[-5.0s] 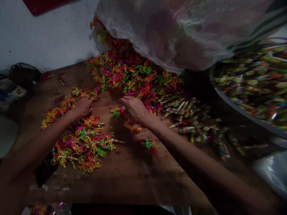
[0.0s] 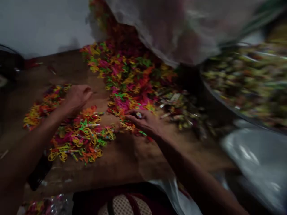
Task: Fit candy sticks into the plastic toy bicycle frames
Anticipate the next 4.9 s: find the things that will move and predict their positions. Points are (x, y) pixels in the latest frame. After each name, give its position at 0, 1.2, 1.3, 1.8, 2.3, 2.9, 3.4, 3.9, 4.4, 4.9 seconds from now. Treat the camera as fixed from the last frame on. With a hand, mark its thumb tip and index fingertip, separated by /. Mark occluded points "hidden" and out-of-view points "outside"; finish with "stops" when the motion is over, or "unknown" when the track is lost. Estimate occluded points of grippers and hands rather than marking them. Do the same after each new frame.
green toy bicycle with pink and red wheels: hidden (148, 146) (150, 146) (147, 146) (145, 146) (145, 148) (150, 153) (148, 158) (143, 159) (135, 153)
wrapped candy stick: (139, 115) (163, 154) (156, 151) (155, 149) (156, 147) (156, 150) (158, 154) (163, 170) (158, 171) (148, 163)
right hand: (126, 117)/(126, 118) (155, 147)/(149, 141) (154, 148)/(150, 143) (160, 154)/(154, 148) (159, 152)/(154, 146) (160, 155)/(157, 152) (164, 162)/(155, 156) (156, 156)/(148, 151) (154, 159)/(148, 158) (158, 153)/(151, 150)

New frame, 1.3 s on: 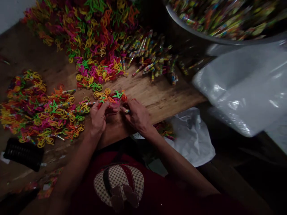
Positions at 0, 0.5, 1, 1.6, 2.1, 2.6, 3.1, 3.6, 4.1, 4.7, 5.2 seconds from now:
green toy bicycle with pink and red wheels: (112, 107) (110, 109) (109, 109) (110, 111) (114, 113) (113, 118) (112, 121) (100, 118) hidden hidden hidden
wrapped candy stick: (126, 110) (123, 109) (116, 106) (118, 109) (121, 112) (127, 123) (124, 125) (114, 122) hidden hidden hidden
green toy bicycle with red wheels: (118, 95) (118, 95) (118, 95) (118, 95) (118, 95) (118, 95) (118, 95) (118, 95) (118, 95) (111, 93) (107, 96)
wrapped candy stick: (138, 70) (138, 70) (138, 70) (138, 70) (138, 70) (138, 70) (138, 70) (138, 70) (138, 70) (138, 70) (128, 80)
left hand: (112, 100)/(107, 104) (112, 105)/(109, 107) (110, 106)/(109, 106) (113, 108)/(113, 109) (120, 112)/(116, 111) (119, 118)/(117, 116) (116, 120)/(115, 117) (106, 116)/(103, 116) (64, 107)/(59, 103) (121, 98)/(116, 95) (106, 95)/(109, 94)
right hand: (122, 108)/(121, 106) (127, 111)/(123, 109) (118, 109)/(114, 105) (121, 112)/(117, 110) (125, 116)/(118, 114) (117, 114)/(115, 113) (116, 117)/(114, 118) (121, 111)/(116, 110) (120, 98)/(122, 95) (136, 78)/(131, 77) (127, 81)/(128, 82)

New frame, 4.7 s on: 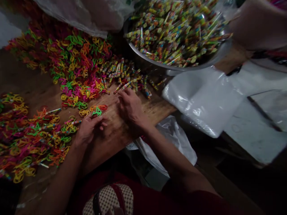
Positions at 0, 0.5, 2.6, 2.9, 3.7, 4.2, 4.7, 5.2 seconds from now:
green toy bicycle with red wheels: (98, 111) (93, 114) hidden hidden hidden hidden hidden hidden
wrapped candy stick: (118, 88) (109, 100) (35, 140) hidden hidden hidden hidden hidden
orange toy bicycle with yellow wheels: (87, 111) (87, 111) (87, 111) (93, 115) (88, 113) (96, 111) (90, 115) (88, 120)
left hand: (105, 117)/(101, 114) (92, 114)/(94, 113) (58, 127)/(59, 122) (90, 121)/(92, 109) (91, 112)/(90, 112) (97, 111)/(96, 111) (90, 114)/(89, 114) (86, 120)/(85, 120)
right hand: (118, 98)/(114, 96) (109, 102)/(110, 102) (99, 119)/(93, 114) (98, 115)/(94, 115) (125, 87)/(121, 90) (128, 82)/(126, 84) (127, 86)/(127, 89) (92, 120)/(89, 120)

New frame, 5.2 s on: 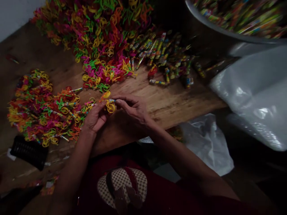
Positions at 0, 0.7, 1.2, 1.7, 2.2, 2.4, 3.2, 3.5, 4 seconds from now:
orange toy bicycle with yellow wheels: (108, 102) (116, 108) (119, 113) (49, 109) hidden hidden hidden hidden hidden
wrapped candy stick: (114, 102) (121, 107) (123, 112) hidden hidden hidden hidden hidden hidden
wrapped candy stick: (158, 83) (158, 83) (158, 83) (155, 104) (135, 100) (133, 103) (127, 100) (125, 97) (126, 105)
green toy bicycle with yellow wheels: (102, 87) (102, 87) (102, 87) (102, 87) (102, 87) (107, 89) (116, 95) (118, 99) (119, 107)
left hand: (106, 102)/(105, 102) (117, 107)/(115, 106) (122, 111)/(119, 111) (81, 97)/(88, 102) (102, 89)/(96, 91) (109, 93)/(102, 88) (122, 97)/(118, 98) (121, 99)/(118, 100) (120, 108)/(120, 109)
right hand: (115, 101)/(110, 102) (124, 105)/(123, 108) (122, 111)/(126, 116) (155, 106)/(152, 100) (137, 105)/(133, 99) (133, 106)/(129, 103) (121, 101)/(119, 101) (127, 99)/(122, 99) (128, 107)/(120, 107)

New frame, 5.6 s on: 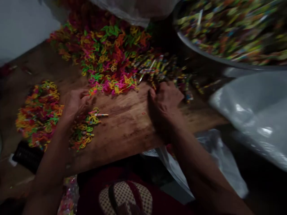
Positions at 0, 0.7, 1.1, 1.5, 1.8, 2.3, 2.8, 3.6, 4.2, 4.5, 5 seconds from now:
orange toy bicycle with pink and red wheels: (91, 93) (109, 105) (121, 103) (119, 110) (121, 112) (123, 114) (127, 121) hidden hidden hidden hidden
wrapped candy stick: hidden hidden hidden (134, 107) (127, 115) (128, 116) (130, 123) hidden hidden hidden hidden
wrapped candy stick: hidden hidden hidden (163, 93) (163, 93) (163, 93) (163, 93) (163, 93) (159, 89) (145, 92) (134, 102)
yellow toy bicycle: hidden hidden hidden hidden hidden hidden hidden hidden (94, 89) (94, 93) (114, 103)
left hand: (90, 99)/(90, 95) (110, 106)/(111, 107) (125, 107)/(120, 104) (119, 111)/(119, 111) (121, 115)/(123, 115) (121, 116)/(123, 117) (128, 125)/(127, 126) (93, 99)/(93, 96) (92, 97)/(93, 98) (90, 98)/(93, 97) (111, 97)/(115, 97)
right hand: (149, 89)/(154, 91) (161, 103)/(156, 102) (162, 88)/(162, 91) (135, 109)/(136, 109) (130, 117)/(124, 114) (131, 121)/(127, 116) (136, 129)/(126, 124) (155, 130)/(152, 130) (156, 89)/(154, 92) (142, 94)/(140, 91) (119, 101)/(121, 105)

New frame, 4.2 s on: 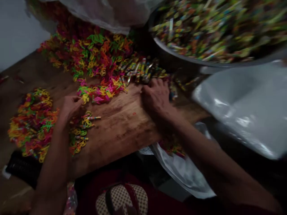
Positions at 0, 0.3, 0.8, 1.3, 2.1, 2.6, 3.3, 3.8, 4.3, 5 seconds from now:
wrapped candy stick: (143, 91) (127, 94) (119, 104) (120, 106) (127, 108) (120, 111) (133, 116) (123, 120) (125, 122) (124, 127)
yellow toy bicycle: (85, 94) (85, 98) (104, 106) (110, 101) (116, 100) (108, 102) (112, 113) (117, 117) (119, 119) (118, 124)
left hand: (84, 102)/(85, 103) (82, 103)/(85, 102) (101, 101)/(104, 101) (115, 109)/(111, 104) (112, 111)/(110, 106) (113, 108)/(111, 108) (114, 115)/(114, 115) (119, 119)/(120, 120) (121, 119)/(122, 120) (120, 125)/(119, 126)
right hand: (144, 91)/(143, 93) (130, 96)/(127, 94) (108, 104)/(111, 108) (110, 104)/(115, 109) (119, 103)/(121, 109) (114, 109)/(113, 108) (123, 114)/(125, 114) (125, 120)/(123, 118) (127, 120)/(125, 119) (123, 127)/(119, 126)

